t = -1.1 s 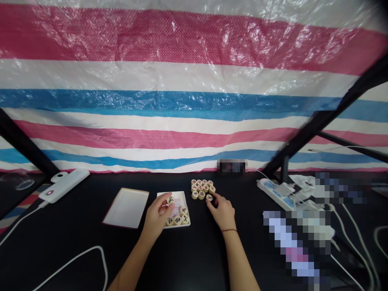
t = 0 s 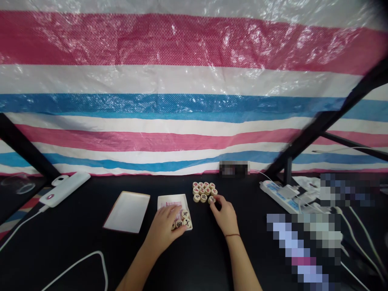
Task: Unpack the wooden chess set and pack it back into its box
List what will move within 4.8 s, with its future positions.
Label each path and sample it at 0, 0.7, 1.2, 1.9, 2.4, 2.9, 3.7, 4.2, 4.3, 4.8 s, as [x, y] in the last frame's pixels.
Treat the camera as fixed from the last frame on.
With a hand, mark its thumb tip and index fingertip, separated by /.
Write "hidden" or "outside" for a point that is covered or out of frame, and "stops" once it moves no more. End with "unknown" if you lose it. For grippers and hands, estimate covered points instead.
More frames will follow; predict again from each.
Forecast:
round wooden chess piece: hidden hidden hidden [184, 209] [220, 199] [217, 202] stops
round wooden chess piece: [185, 214] [185, 214] hidden hidden [175, 204] hidden hidden hidden hidden hidden
left hand: [183, 225]/[183, 207] [183, 227]/[184, 210] [183, 214]/[182, 214] [183, 211]/[182, 210] [175, 208]/[175, 200] [182, 217]/[184, 210] [184, 226]/[183, 216] stops
right hand: [212, 201]/[212, 197] [210, 200]/[210, 198] [187, 207]/[182, 206] [186, 214]/[182, 204] [219, 199]/[221, 197] [186, 211]/[185, 207] [216, 201]/[217, 197] [215, 202]/[217, 198] [215, 202]/[217, 199] [230, 186]/[230, 180]

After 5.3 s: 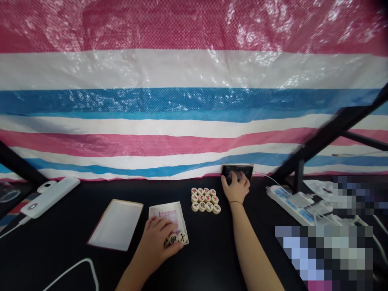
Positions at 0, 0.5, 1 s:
right hand: [224, 176]/[231, 171] [222, 176]/[231, 170] [233, 181]/[236, 177]

